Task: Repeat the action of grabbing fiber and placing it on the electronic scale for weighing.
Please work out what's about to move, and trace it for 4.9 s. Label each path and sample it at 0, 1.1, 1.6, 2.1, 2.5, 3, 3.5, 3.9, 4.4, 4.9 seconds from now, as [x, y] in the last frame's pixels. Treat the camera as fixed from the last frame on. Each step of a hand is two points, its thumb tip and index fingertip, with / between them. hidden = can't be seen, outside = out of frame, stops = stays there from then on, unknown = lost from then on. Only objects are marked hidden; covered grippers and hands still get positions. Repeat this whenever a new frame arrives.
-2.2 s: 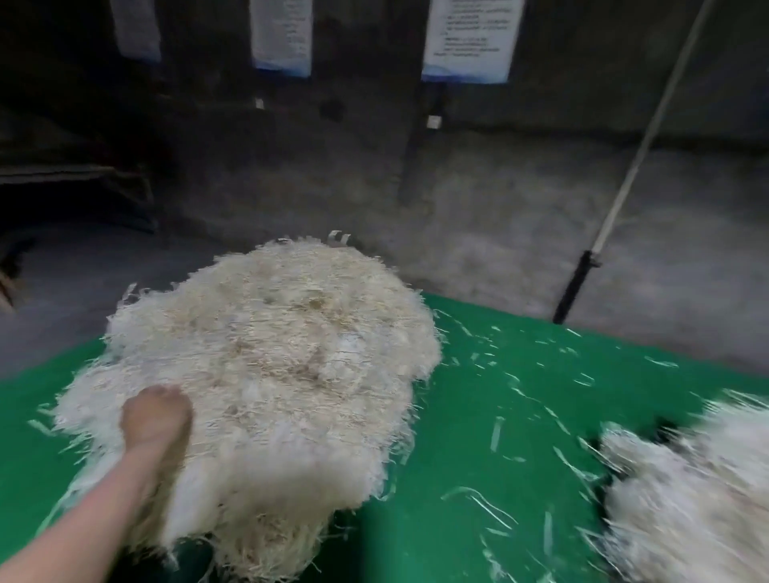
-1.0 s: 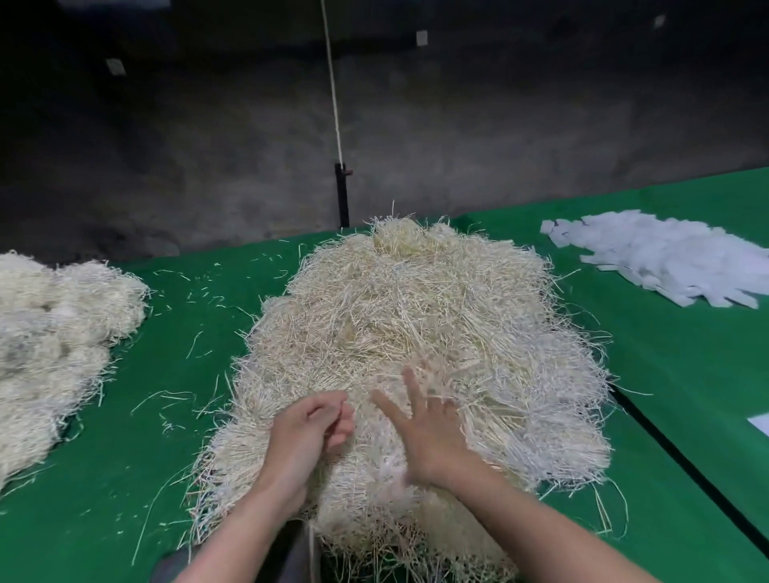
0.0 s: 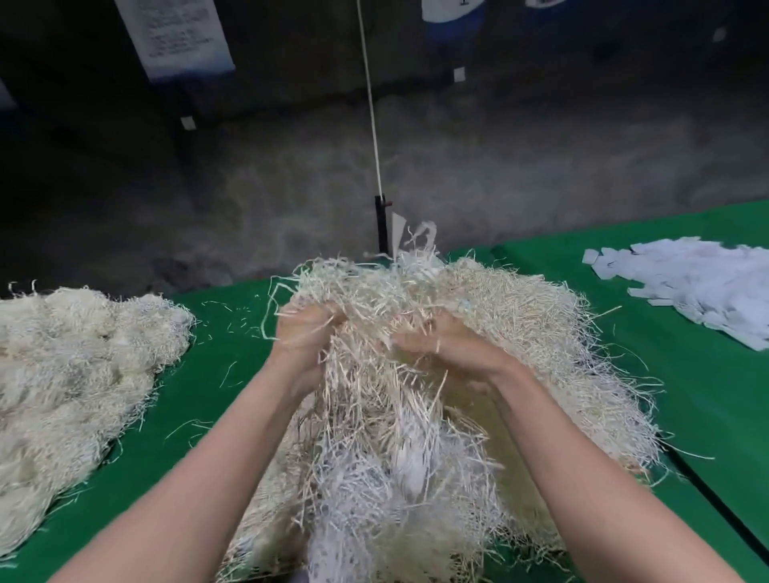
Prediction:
bundle of pale shredded fiber: [358, 319] [275, 308] [309, 307] [276, 335] [275, 325] [319, 379] [298, 313] [306, 324] [237, 299] [301, 340]
left hand: [348, 313]/[348, 317] [284, 309]/[275, 303] [307, 307]/[321, 308] [266, 331]/[266, 323] [264, 320]/[280, 312] [327, 436]/[332, 420] [305, 312]/[304, 303] [283, 300]/[307, 302] [200, 265]/[246, 270] [293, 326]/[298, 329]
right hand: [376, 348]/[413, 315] [477, 444]/[474, 402] [351, 402]/[352, 360] [464, 452]/[447, 402] [290, 347]/[369, 237] [369, 382]/[359, 372] [399, 404]/[402, 380] [393, 424]/[413, 365] [429, 435]/[423, 411] [348, 363]/[339, 367]

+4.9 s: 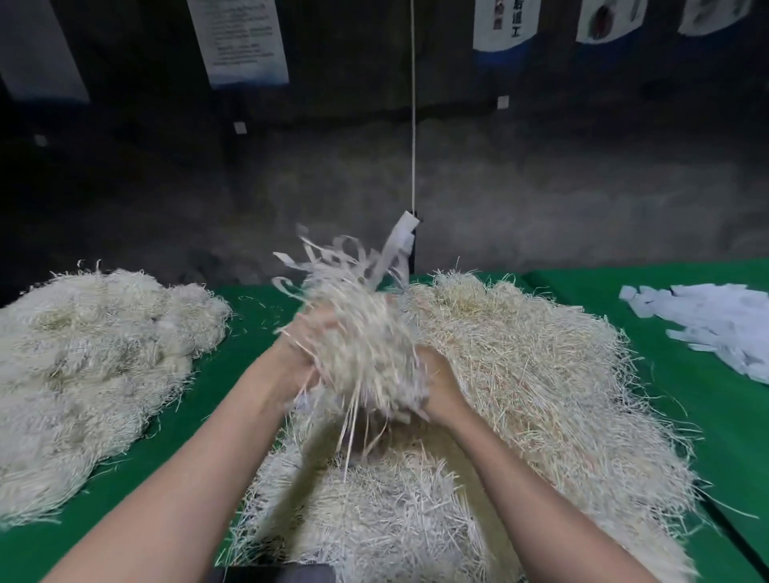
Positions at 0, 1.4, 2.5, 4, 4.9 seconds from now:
bundle of pale shredded fiber: [358, 343] [260, 524] outside outside outside
left hand: [355, 328]/[362, 332] [302, 501]/[307, 467] [208, 558]/[232, 512] outside/[127, 579] outside/[131, 580]
right hand: [396, 370]/[387, 372] [245, 574]/[194, 410] outside/[308, 506] [304, 553]/[284, 546] [291, 564]/[270, 558]

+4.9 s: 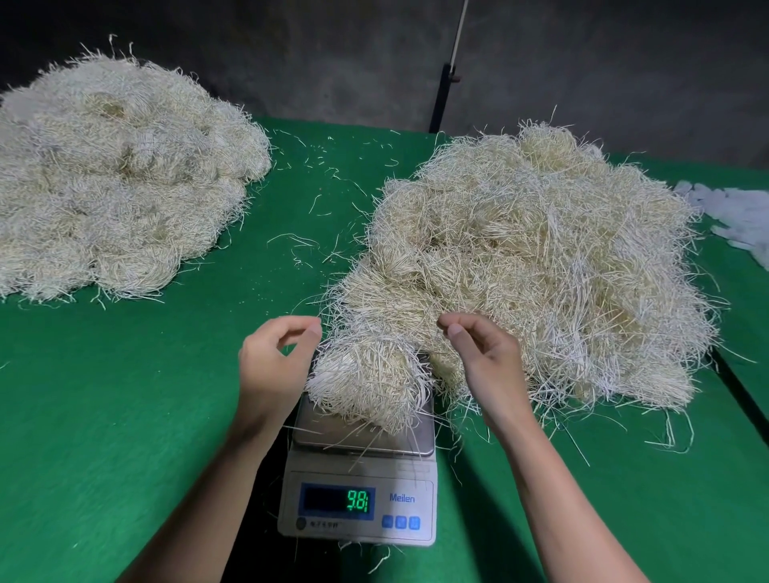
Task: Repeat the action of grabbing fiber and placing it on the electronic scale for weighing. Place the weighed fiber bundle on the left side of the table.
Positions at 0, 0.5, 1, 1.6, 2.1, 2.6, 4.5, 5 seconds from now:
bundle of pale shredded fiber: [369, 380] [374, 378] [407, 304] [416, 303] [430, 290] [407, 303] [396, 298] [438, 274]
left hand: [314, 325]/[322, 319] [364, 332]/[380, 345] [396, 247]/[406, 267] [399, 239]/[404, 264] [433, 248]/[418, 270] [389, 257]/[409, 278] unknown
right hand: [446, 327]/[437, 318] [371, 355]/[404, 329] [419, 254]/[428, 241] [428, 240]/[429, 269] [463, 228]/[444, 248] [419, 278]/[414, 304] [426, 277]/[414, 297] unknown

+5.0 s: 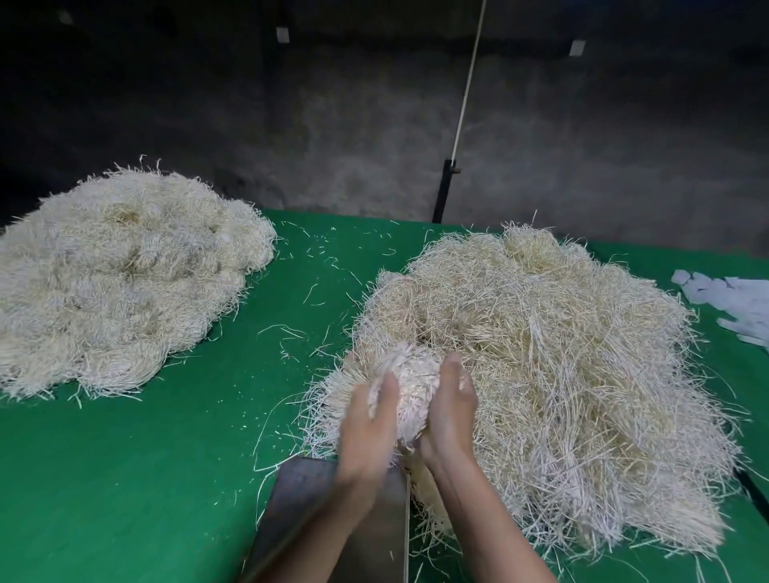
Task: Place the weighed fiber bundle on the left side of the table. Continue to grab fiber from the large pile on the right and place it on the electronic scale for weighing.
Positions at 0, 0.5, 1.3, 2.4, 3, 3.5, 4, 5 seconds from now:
bundle of pale shredded fiber: [408, 391] [369, 409] [366, 404] hidden hidden hidden hidden hidden
left hand: [387, 367]/[378, 364] [345, 355]/[361, 372] [347, 388]/[342, 400] unknown

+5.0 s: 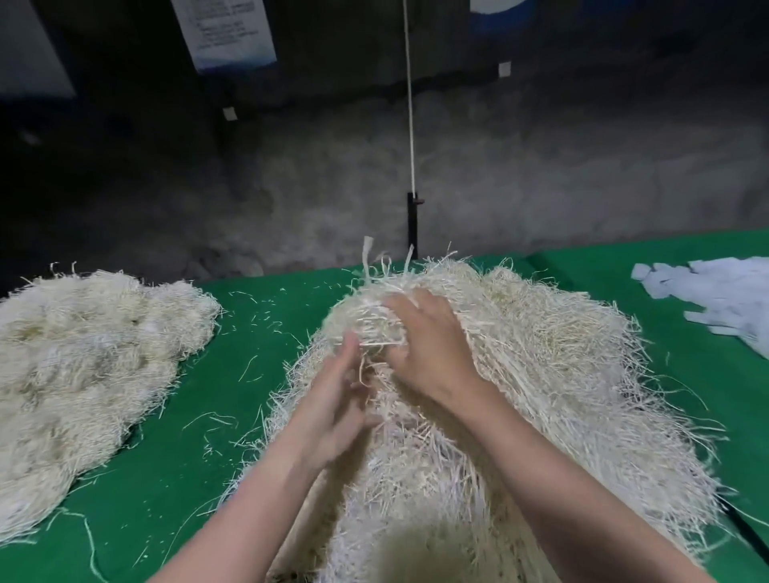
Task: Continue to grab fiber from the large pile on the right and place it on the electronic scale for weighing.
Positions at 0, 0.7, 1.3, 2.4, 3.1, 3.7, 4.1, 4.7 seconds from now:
bundle of pale shredded fiber: [379, 322] [313, 335] [298, 344] [370, 379] [239, 310] [161, 468] outside outside
left hand: [364, 327]/[381, 335] [315, 341]/[311, 327] [305, 324]/[312, 314] [351, 397]/[361, 373] [233, 302]/[247, 307] [206, 461]/[202, 473] outside/[162, 537] outside
right hand: [387, 348]/[376, 290] [472, 410]/[466, 357] [313, 434]/[330, 326] [384, 378]/[374, 358] [453, 418]/[456, 424] [83, 480]/[93, 343] outside/[197, 534] outside

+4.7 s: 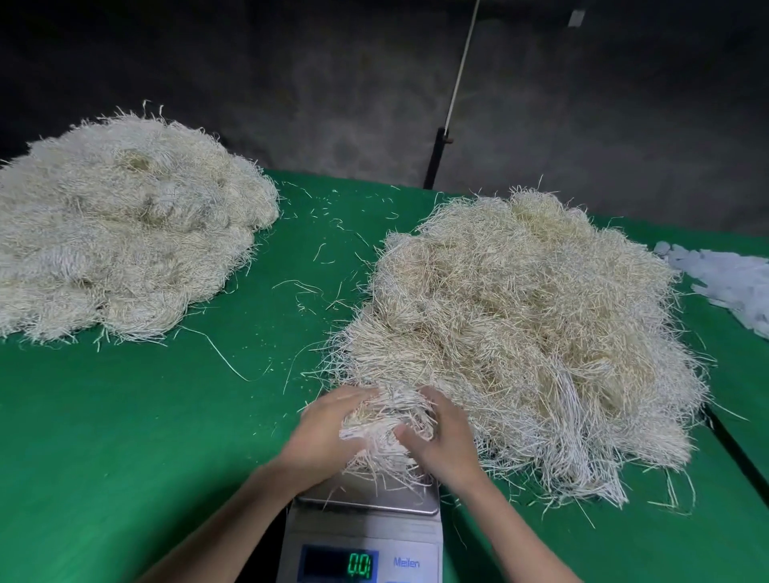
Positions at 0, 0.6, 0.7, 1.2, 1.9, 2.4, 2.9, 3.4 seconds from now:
bundle of pale shredded fiber: [384, 433] [374, 436] [374, 436] [374, 436] [374, 436] [368, 428] [390, 366] [431, 349]
left hand: [365, 436]/[380, 380] [342, 417]/[347, 380] [329, 406]/[336, 375] [319, 383]/[325, 355] [319, 376]/[329, 354] [353, 378]/[361, 369] [367, 343]/[362, 331] [411, 278]/[427, 307]
right hand: [393, 424]/[416, 381] [393, 458]/[412, 384] [397, 456]/[419, 378] [428, 424]/[434, 370] [428, 425]/[430, 374] [364, 472]/[384, 354] [383, 365]/[392, 332] [432, 290]/[429, 316]

